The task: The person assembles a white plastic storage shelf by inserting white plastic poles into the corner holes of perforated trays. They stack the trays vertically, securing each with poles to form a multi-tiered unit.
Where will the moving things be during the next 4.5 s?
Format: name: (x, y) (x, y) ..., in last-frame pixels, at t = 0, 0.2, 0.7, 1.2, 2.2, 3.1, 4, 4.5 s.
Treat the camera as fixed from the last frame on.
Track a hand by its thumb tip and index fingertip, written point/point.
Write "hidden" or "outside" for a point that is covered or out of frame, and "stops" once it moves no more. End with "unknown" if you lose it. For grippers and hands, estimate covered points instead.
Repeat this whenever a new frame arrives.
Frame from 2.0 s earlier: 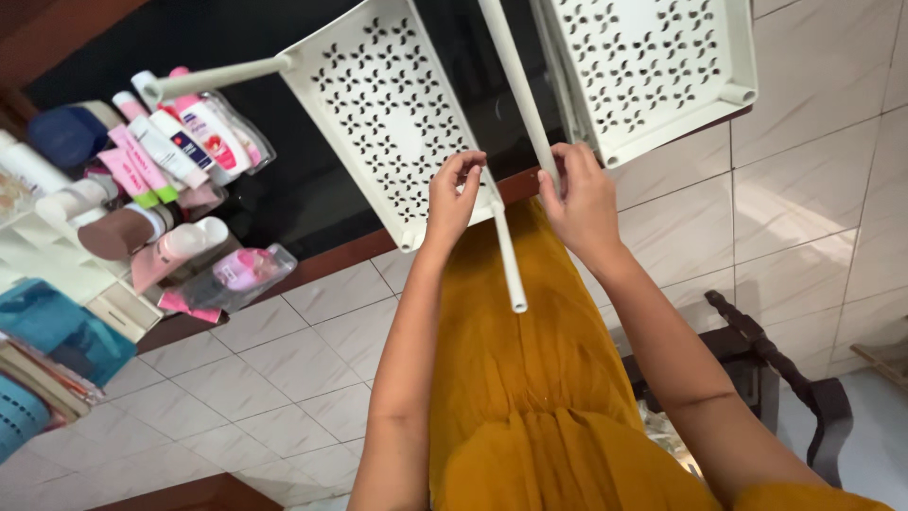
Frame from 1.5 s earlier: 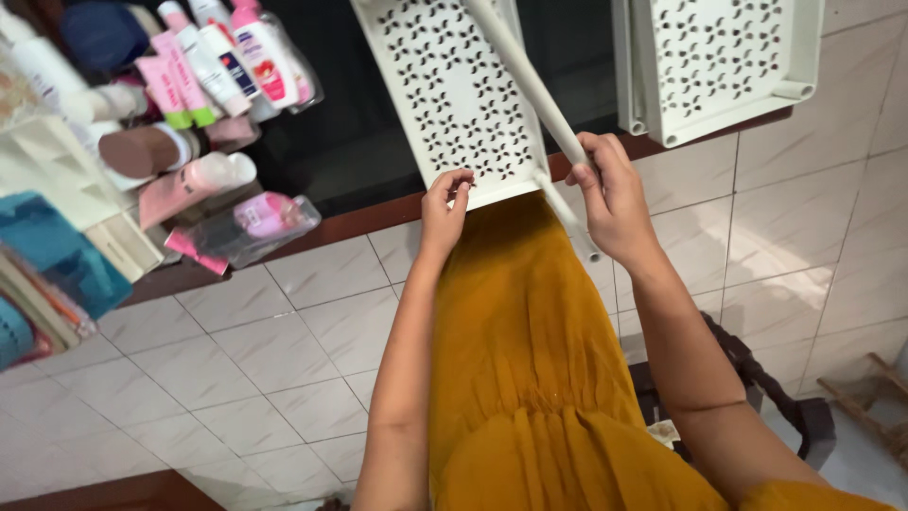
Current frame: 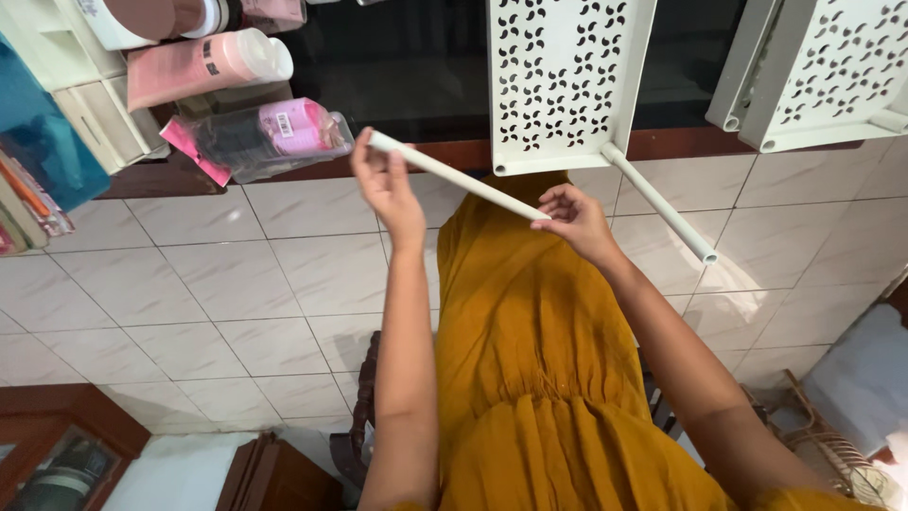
white perforated tray with upright poles: (563, 50) (563, 50) (563, 50) (563, 50) (557, 54) (562, 53) (563, 37) (599, 27)
white plastic pole: (461, 179) (456, 184) (510, 205) (548, 245) (514, 236) (501, 234) (485, 229) (496, 232)
left hand: (393, 154)/(369, 132) (348, 163)/(344, 153) (423, 172)/(430, 171) (493, 187)/(499, 191) (492, 189)/(490, 172) (492, 195)/(494, 171) (495, 191)/(487, 184) (499, 195)/(498, 189)
right hand: (537, 222)/(542, 200) (553, 219)/(563, 195) (567, 244)/(582, 230) (524, 234)/(531, 224) (504, 208)/(498, 193) (500, 205)/(501, 186) (616, 186)/(622, 181) (635, 208)/(646, 182)

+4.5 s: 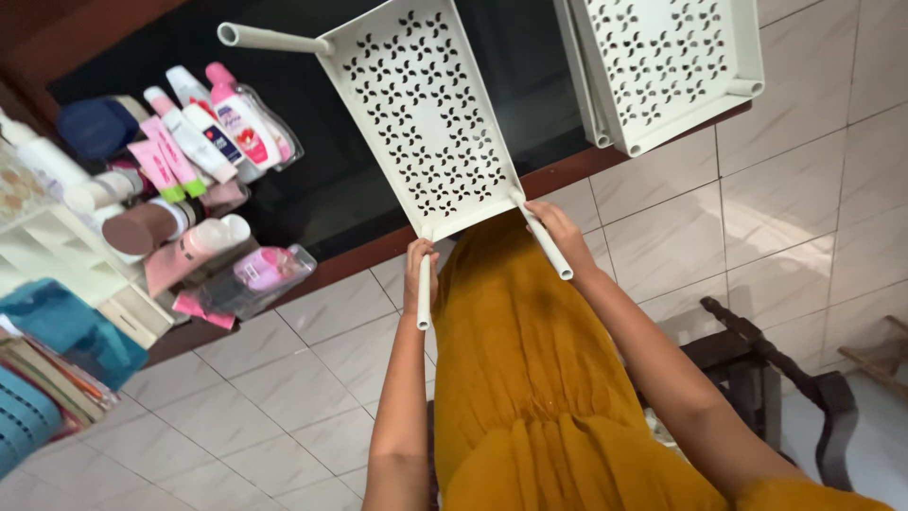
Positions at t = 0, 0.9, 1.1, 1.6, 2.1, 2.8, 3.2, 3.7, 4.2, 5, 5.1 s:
white perforated tray: (660, 43) (644, 40) (636, 40) (660, 80) (672, 233) (448, 262) (405, 252) (408, 244) (413, 224) (464, 224) (465, 214)
left hand: (435, 253)/(431, 249) (425, 257)/(421, 248) (423, 256)/(420, 247) (440, 271)/(439, 267) (600, 380)/(545, 297) (397, 415)/(393, 353) (370, 392)/(353, 330) (348, 348)/(345, 300) (398, 387)/(388, 331) (473, 379)/(479, 354) (446, 395)/(448, 391)
right hand: (532, 227)/(527, 205) (596, 164)/(610, 144) (594, 150)/(602, 138) (630, 210)/(636, 201) (610, 435)/(622, 429) (695, 463)/(697, 413) (603, 356)/(579, 333) (569, 326)/(545, 319) (573, 327)/(547, 313) (588, 340)/(556, 319) (592, 328)/(560, 307)

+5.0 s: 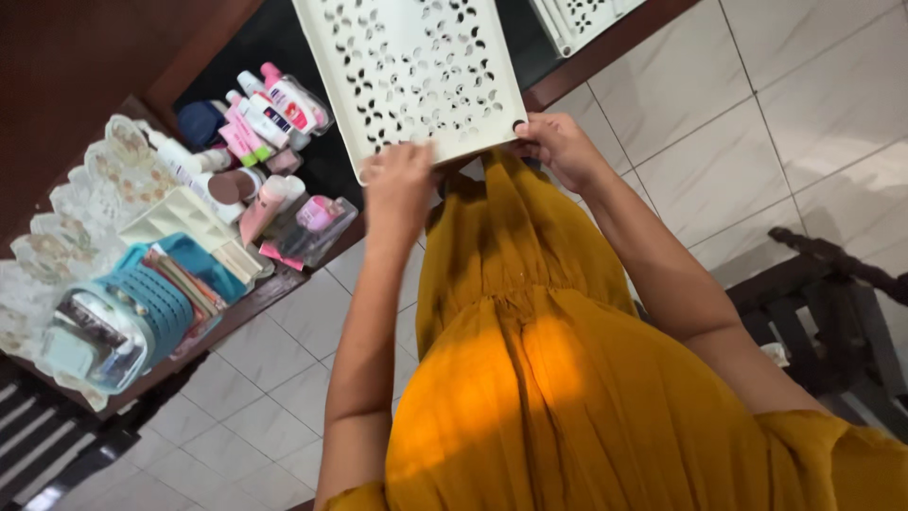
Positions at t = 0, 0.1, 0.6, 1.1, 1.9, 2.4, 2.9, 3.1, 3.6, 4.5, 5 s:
white perforated tray with upright poles: hidden hidden hidden hidden hidden hidden hidden (437, 71) (436, 76) (442, 92) (440, 93)
white perforated tray: (406, 50) (409, 47) (409, 55) (400, 53) (381, 54) (385, 53) (371, 60) (355, 44) (355, 45) (355, 59) (353, 62)
left hand: (433, 170)/(428, 139) (411, 177)/(397, 150) (399, 173)/(405, 164) (394, 177)/(395, 161) (393, 190)/(391, 174) (393, 186)/(396, 173) (500, 145)/(489, 117) (486, 139)/(479, 117) (487, 148)/(479, 125) (484, 161)/(485, 132) (484, 162)/(485, 132)
right hand: (522, 126)/(502, 127) (528, 122)/(509, 122) (523, 108)/(515, 114) (512, 117)/(510, 98) (502, 124)/(499, 97) (504, 121)/(502, 97) (500, 135)/(493, 116) (490, 137)/(477, 124) (492, 139)/(478, 131) (492, 150)/(476, 145) (489, 151)/(475, 148)

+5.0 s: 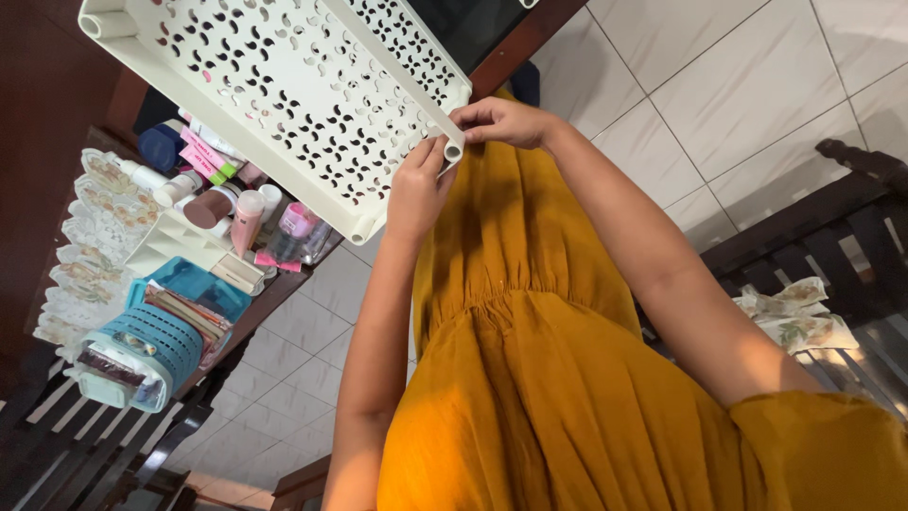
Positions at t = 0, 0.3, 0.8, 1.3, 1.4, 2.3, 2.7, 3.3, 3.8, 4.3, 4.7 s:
white perforated tray with upright poles: (411, 54) (414, 55) (411, 54) (408, 51) (407, 50) hidden hidden (308, 149) (320, 136) (308, 148) (309, 152)
white perforated tray: (281, 78) (281, 77) (281, 81) (275, 78) (277, 81) (297, 99) (326, 117) (340, 137) (348, 131) (344, 136) (342, 138)
left hand: (454, 166)/(448, 133) (453, 169)/(448, 134) (454, 171)/(448, 136) (453, 167)/(448, 131) (454, 167)/(448, 133) (392, 210)/(361, 191) (375, 221)/(358, 204) (382, 211)/(372, 193) (398, 199)/(400, 186) (395, 218)/(390, 190) (396, 216)/(392, 191)
right hand: (464, 141)/(448, 139) (465, 144)/(447, 140) (468, 137)/(452, 136) (464, 120)/(444, 121) (455, 133)/(441, 122) (445, 139)/(458, 71) (368, 259)/(336, 248) (349, 250)/(341, 249) (345, 257)/(337, 252) (365, 249)/(337, 240) (368, 246)/(339, 239)

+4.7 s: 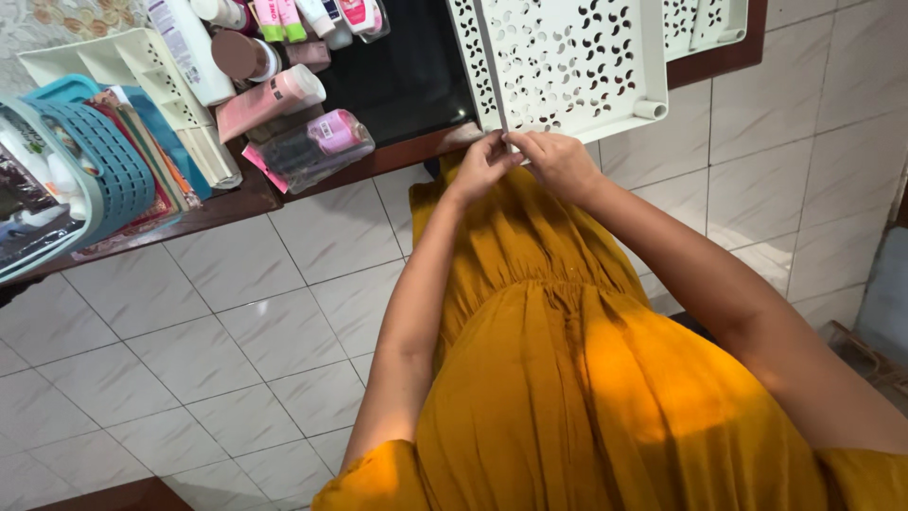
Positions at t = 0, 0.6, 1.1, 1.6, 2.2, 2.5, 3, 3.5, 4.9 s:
white perforated tray: (567, 48) (557, 60) (547, 53) (535, 38) (519, 11) (530, 8) (536, 41) (529, 29) (570, 27)
left hand: (519, 157)/(519, 135) (519, 160)/(517, 146) (507, 166)/(501, 142) (501, 163)/(498, 139) (459, 59)/(462, 47) (490, 93)/(487, 79) (486, 165)/(474, 153) (422, 118)/(411, 95) (559, 174)/(559, 162)
right hand: (520, 159)/(509, 134) (620, 85)/(662, 38) (639, 70)/(632, 91) (632, 74)/(629, 102) (584, 140)/(601, 122) (650, 94)/(661, 67) outside (633, 31)/outside (673, 59)/(689, 35)

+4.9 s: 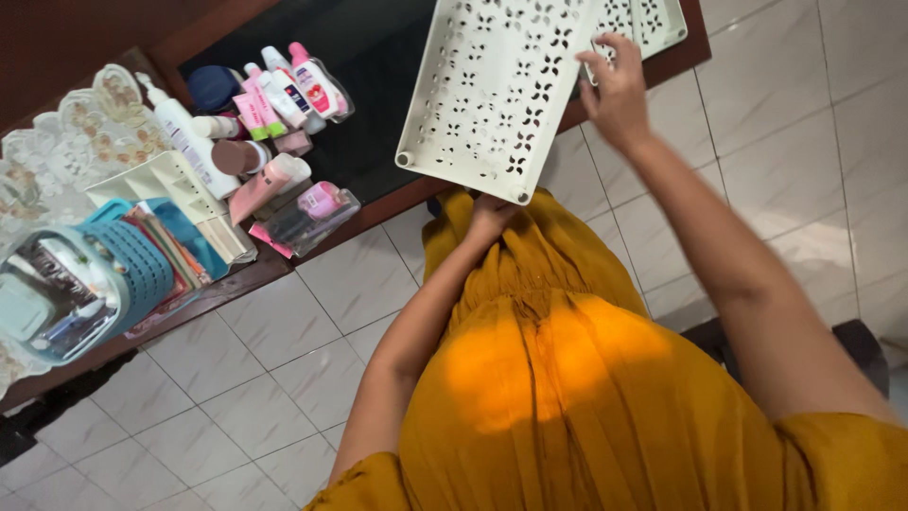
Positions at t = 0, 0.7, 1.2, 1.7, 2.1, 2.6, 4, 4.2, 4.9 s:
white perforated tray: (497, 78) (481, 82) (482, 86) (486, 87) (487, 85) (506, 87) (521, 88) (519, 87) (567, 48)
left hand: (521, 203)/(520, 192) (511, 184)/(513, 176) (513, 183)/(513, 172) (509, 179)/(506, 168) (513, 182)/(513, 172) (441, 162)/(434, 140) (474, 182)/(477, 174) (474, 181)/(474, 176) (514, 139)/(517, 123)
right hand: (579, 86)/(583, 64) (517, 171)/(529, 149) (517, 180)/(518, 162) (518, 179)/(518, 166) (519, 181)/(519, 169) (553, 175)/(550, 164) (475, 189)/(480, 177) (476, 184)/(478, 173) (556, 142)/(553, 136)

